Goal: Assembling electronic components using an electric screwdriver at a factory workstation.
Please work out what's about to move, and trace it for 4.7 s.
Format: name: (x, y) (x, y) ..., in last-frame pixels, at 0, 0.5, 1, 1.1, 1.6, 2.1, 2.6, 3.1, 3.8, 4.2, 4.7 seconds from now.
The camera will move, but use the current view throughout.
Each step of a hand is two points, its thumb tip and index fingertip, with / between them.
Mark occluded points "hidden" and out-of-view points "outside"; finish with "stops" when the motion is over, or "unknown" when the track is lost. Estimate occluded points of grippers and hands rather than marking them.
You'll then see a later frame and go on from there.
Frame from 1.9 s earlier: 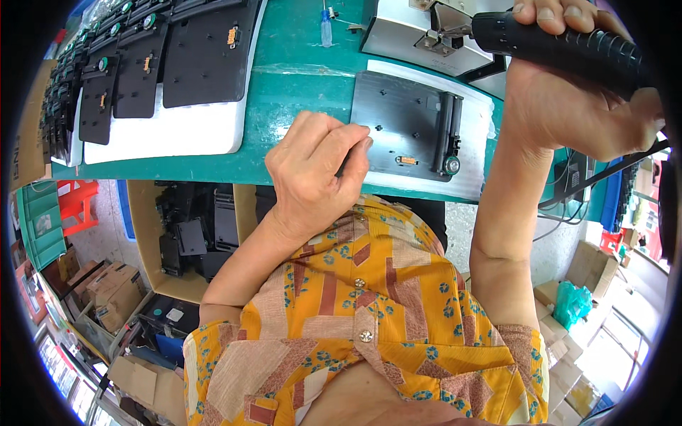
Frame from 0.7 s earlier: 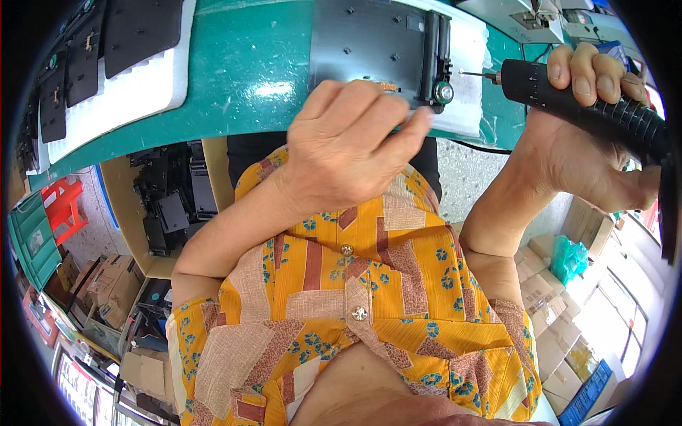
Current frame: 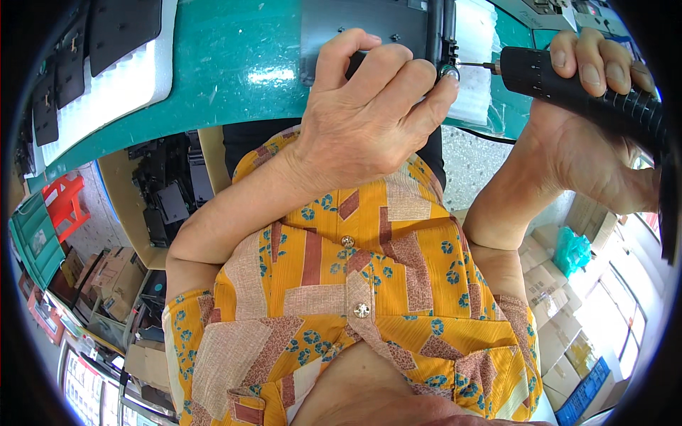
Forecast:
black electric screwdriver: (599, 100) (592, 93) (597, 98) (604, 99) hidden hidden hidden hidden (634, 138) (603, 148) (593, 139)
left hand: (415, 117)/(450, 90) (413, 114)/(449, 90) (426, 108)/(450, 87) (427, 110)/(449, 89) (427, 112)/(447, 92) (439, 114)/(457, 92) (440, 114)/(457, 93) (438, 112)/(455, 91) (418, 99)/(439, 83) (413, 75)/(442, 74) (411, 75)/(442, 75)
right hand: (655, 224)/(635, 96) (659, 220)/(634, 82) unknown

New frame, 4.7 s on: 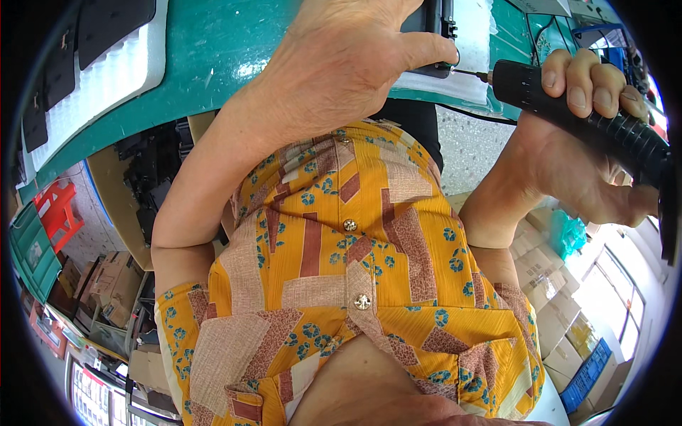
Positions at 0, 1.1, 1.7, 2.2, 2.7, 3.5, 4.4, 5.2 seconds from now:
black electric screwdriver: (597, 122) (592, 137) (594, 140) (605, 172) (618, 175) (611, 95) (603, 112) (589, 96)
left hand: (408, 56)/(441, 56) (425, 71)/(441, 58) (439, 71)/(443, 59) (441, 77)/(440, 58) (406, 33)/(442, 36) (360, 54)/(392, 7) (400, 76)/(408, 65) (388, 75)/(392, 62)
right hand: (637, 250)/(633, 132) (618, 311)/(647, 169) (620, 314)/(645, 174) (587, 361)/(641, 163) (625, 266)/(640, 164) (635, 144)/(614, 67) (648, 252)/(649, 116) unknown

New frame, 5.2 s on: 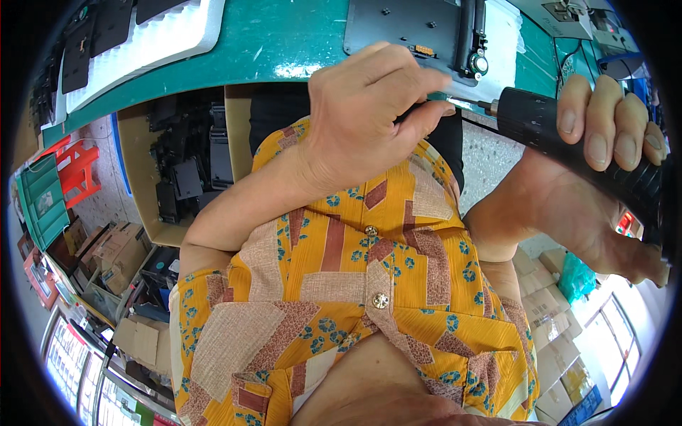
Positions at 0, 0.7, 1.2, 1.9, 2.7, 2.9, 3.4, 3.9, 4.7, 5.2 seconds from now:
black electric screwdriver: (609, 149) (599, 135) (592, 121) (590, 120) (581, 105) (585, 104) (634, 156) (639, 177) (628, 160) (602, 174)
left hand: (433, 102)/(440, 92) (432, 43)/(457, 56) (411, 67)/(419, 61) (422, 67)/(420, 64) (425, 69)/(425, 65) (430, 75)/(431, 65) (416, 69)/(418, 62) (407, 66)/(411, 56) (402, 79)/(416, 52) (440, 120)/(468, 109)

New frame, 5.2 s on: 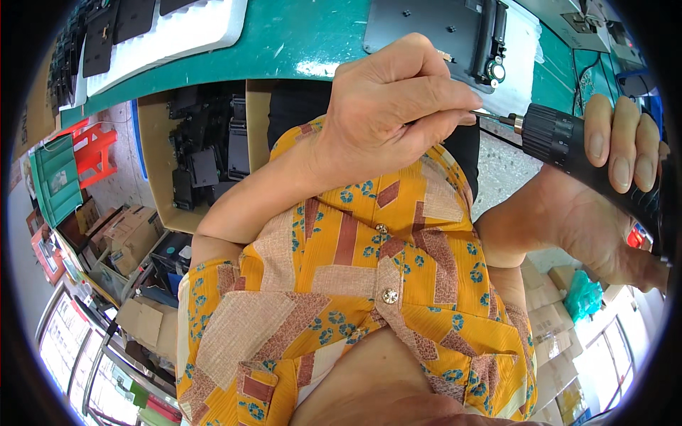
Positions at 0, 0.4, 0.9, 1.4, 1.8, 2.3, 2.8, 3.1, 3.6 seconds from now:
black electric screwdriver: (613, 173) (610, 167) (599, 156) (605, 137) (608, 125) (586, 79) (579, 77) (574, 77) (571, 71)
left hand: (452, 112)/(477, 100) (445, 108)/(452, 99) (444, 103)/(448, 91) (435, 98)/(443, 68) (427, 78)/(433, 58) (408, 91)/(423, 75) stops
right hand: (643, 287)/(649, 190) (631, 330)/(654, 230) (619, 348)/(659, 186) unknown

